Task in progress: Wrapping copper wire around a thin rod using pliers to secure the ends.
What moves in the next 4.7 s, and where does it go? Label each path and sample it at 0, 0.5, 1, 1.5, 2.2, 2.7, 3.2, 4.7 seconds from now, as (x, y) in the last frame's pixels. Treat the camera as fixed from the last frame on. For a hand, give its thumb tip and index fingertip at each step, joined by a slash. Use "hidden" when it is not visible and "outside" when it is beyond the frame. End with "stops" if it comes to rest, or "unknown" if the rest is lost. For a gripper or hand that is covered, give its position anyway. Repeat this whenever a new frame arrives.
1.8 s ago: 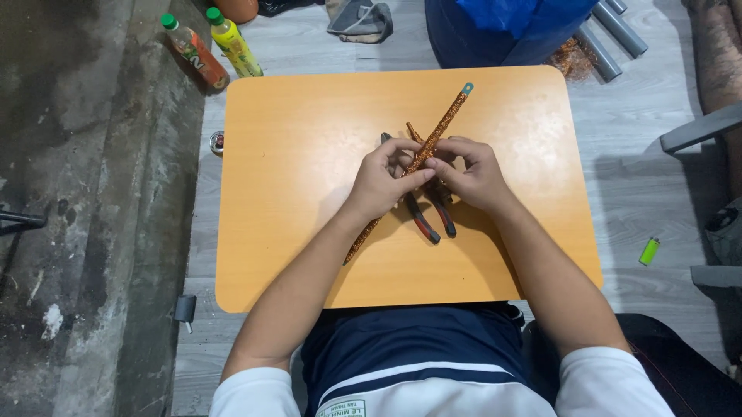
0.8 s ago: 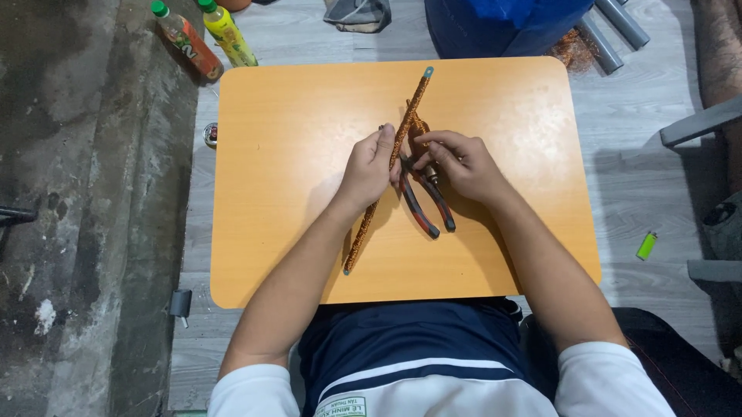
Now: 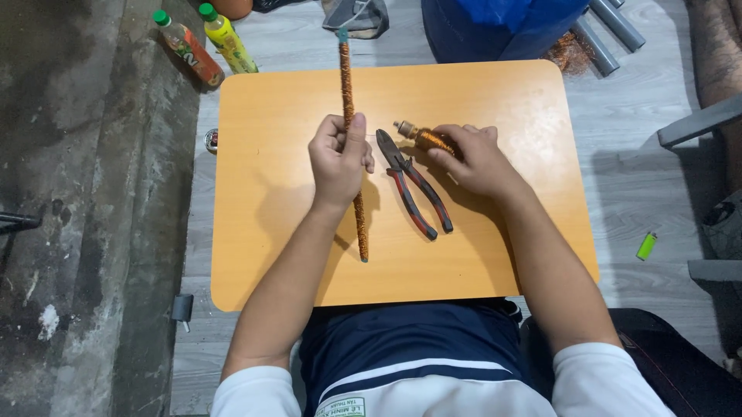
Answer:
thin rod wrapped in copper wire: (352, 148) (333, 148) (323, 147) (310, 150) (308, 149) (336, 138) (355, 153) (363, 113)
copper wire spool with metal shaft: (438, 144) (467, 139) (469, 128) (490, 142) (503, 103) (513, 109) stops
left hand: (357, 116)/(360, 133) (318, 101)/(326, 122) (308, 93)/(313, 113) (289, 94)/(293, 114) (287, 93)/(293, 112) (322, 96)/(338, 105) (343, 116)/(355, 119) (357, 110)/(343, 114)
right hand: (431, 153)/(434, 134) (469, 125)/(459, 141) (450, 126)/(459, 125) (485, 133)/(482, 145) (501, 91)/(502, 93) (497, 108)/(513, 98) (415, 149)/(405, 120) (423, 152)/(414, 145)

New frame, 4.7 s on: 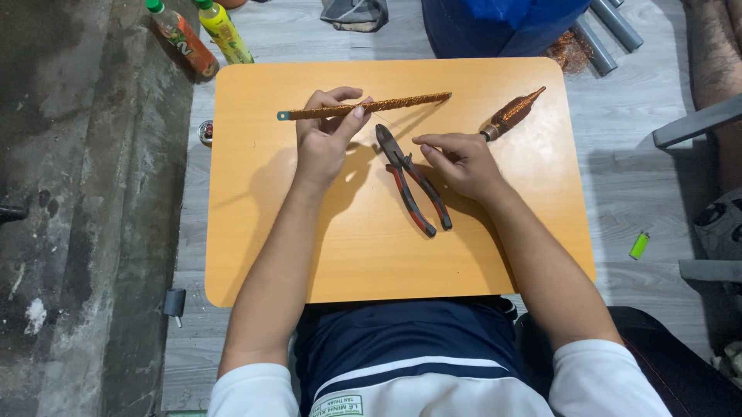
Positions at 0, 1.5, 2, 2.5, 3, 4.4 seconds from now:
thin rod wrapped in copper wire: (364, 108) (387, 104) (376, 98) (384, 97) (395, 129) (404, 147)
left hand: (358, 105)/(344, 109) (349, 120)/(373, 104) (369, 154)/(380, 114) (375, 125)/(375, 118) (383, 136)/(385, 139) (390, 157)/(388, 152)
right hand: (424, 149)/(415, 142) (447, 125)/(439, 121) (445, 127)/(437, 124) (444, 125)/(436, 124) (440, 127)/(440, 112) (437, 137)/(436, 103)

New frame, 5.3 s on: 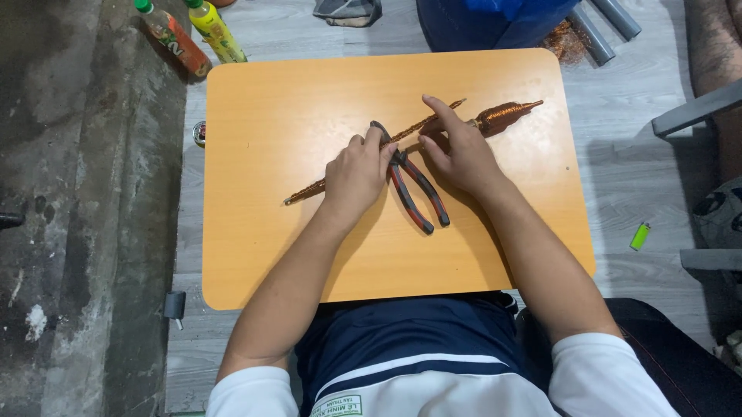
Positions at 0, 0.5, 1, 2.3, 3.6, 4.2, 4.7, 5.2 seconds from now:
thin rod wrapped in copper wire: (376, 149) (373, 148) (367, 151) (366, 147) (354, 154) (367, 166) (344, 162) (335, 160)
copper wire spool with metal shaft: (502, 116) (502, 116) (502, 116) (502, 116) (479, 126) (475, 127) (470, 130) (454, 135)
left hand: (392, 145)/(377, 143) (386, 144)/(379, 138) (390, 143)/(388, 133) (386, 136)/(388, 128) (373, 150)/(374, 140) (395, 147)/(385, 147) (390, 141)/(376, 141) (382, 133)/(372, 128)
right hand: (424, 140)/(425, 96) (425, 142)/(421, 101) (426, 140)/(422, 112) (536, 193)/(616, 146) (423, 138)/(430, 134) (421, 140)/(423, 134) (423, 144)/(420, 126) (427, 145)/(434, 116)

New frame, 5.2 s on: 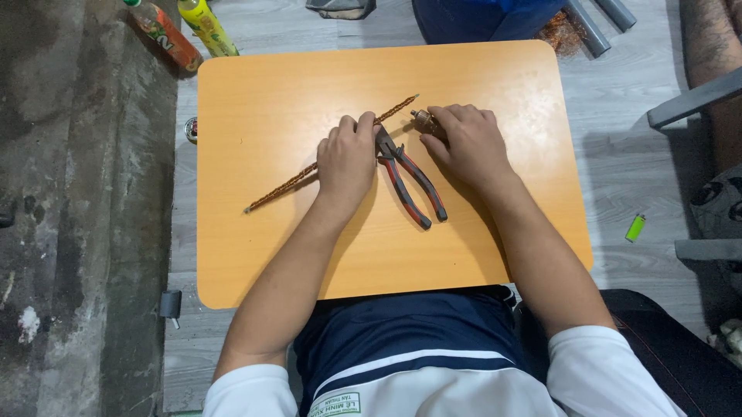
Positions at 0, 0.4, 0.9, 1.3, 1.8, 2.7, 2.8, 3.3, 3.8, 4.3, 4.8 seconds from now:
thin rod wrapped in copper wire: (332, 155) (332, 161) (331, 161) (321, 160) (320, 161) (316, 161) (316, 161) (322, 159) (331, 145) (328, 140) (321, 135)
left hand: (378, 127)/(369, 122) (383, 135)/(371, 134) (390, 134)/(384, 123) (380, 131)/(379, 132) (381, 119)/(373, 120) (372, 109)/(368, 109) (373, 111)/(369, 103) (398, 126)/(396, 122) (417, 154)/(413, 145) (424, 171)/(411, 154) (421, 161)/(403, 153)
right hand: (424, 138)/(431, 109) (425, 143)/(436, 111) (427, 139)/(439, 119) (427, 124)/(441, 107) (433, 120)/(443, 103) (433, 136)/(434, 117) (433, 142)/(429, 126) (444, 148)/(431, 134) (442, 153)/(435, 134) (435, 156)/(431, 129) (435, 148)/(430, 121)

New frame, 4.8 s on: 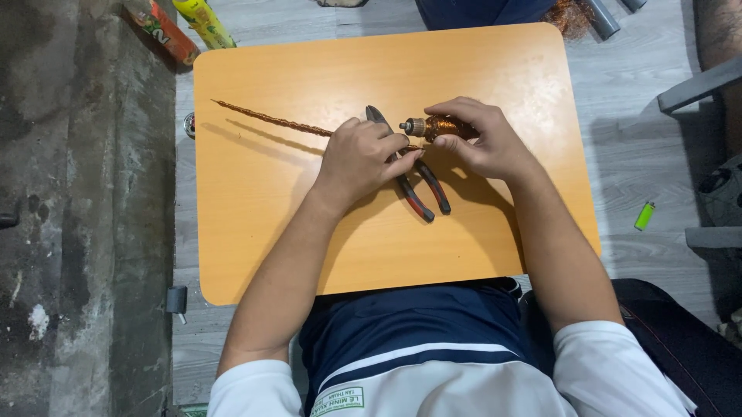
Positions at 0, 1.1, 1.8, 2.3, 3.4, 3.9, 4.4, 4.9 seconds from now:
thin rod wrapped in copper wire: (319, 131) (292, 148) (284, 146) (276, 145) (268, 148) (273, 146) (248, 149) (249, 148)
copper wire spool with metal shaft: (445, 129) (476, 99) (483, 99) (475, 121) (497, 153) (497, 97) (513, 152) (529, 81)
left hand: (419, 154)/(402, 147) (381, 117)/(375, 126) (370, 102)/(356, 114) (355, 96)/(344, 107) (341, 89)/(331, 103) (339, 87)/(334, 100) (300, 76)/(300, 94) (304, 77)/(303, 92)
right hand: (434, 141)/(428, 114) (477, 101)/(471, 74) (472, 103)/(478, 69) (470, 129)/(467, 96) (496, 160)/(477, 134) (497, 90)/(495, 82) (515, 151)/(496, 138) (532, 70)/(532, 62)

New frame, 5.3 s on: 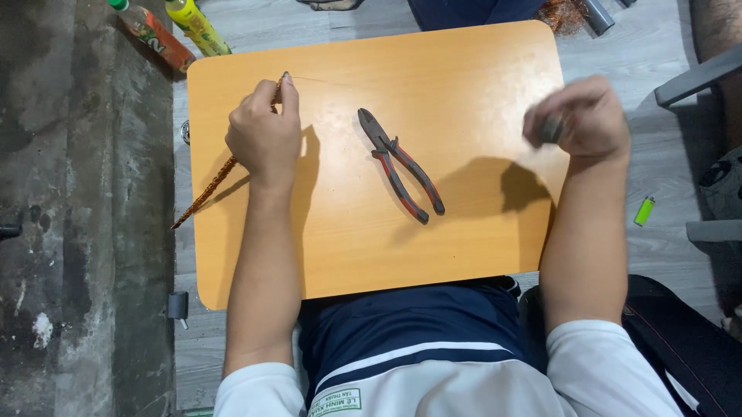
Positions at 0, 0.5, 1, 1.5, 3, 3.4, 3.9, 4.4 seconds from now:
thin rod wrapped in copper wire: (234, 159) (224, 161) (215, 165) (198, 163) (73, 236) (26, 236) (43, 289) (9, 261)
copper wire spool with metal shaft: (559, 127) (520, 100) (589, 126) (520, 124) (568, 106) (566, 221) (614, 138) (571, 249)
left hand: (282, 80)/(282, 103) (264, 77)/(268, 99) (251, 78)/(257, 97) (209, 76)/(219, 93) (88, 157)/(97, 188) (44, 147)/(57, 164) (66, 214)/(78, 236) (22, 230)/(38, 252)
right hand: (569, 117)/(546, 115) (513, 96)/(516, 82) (609, 104)/(578, 119) (515, 120)/(515, 106) (584, 79)/(568, 101) (567, 189)/(557, 205) (643, 113)/(612, 127) (572, 221)/(590, 251)

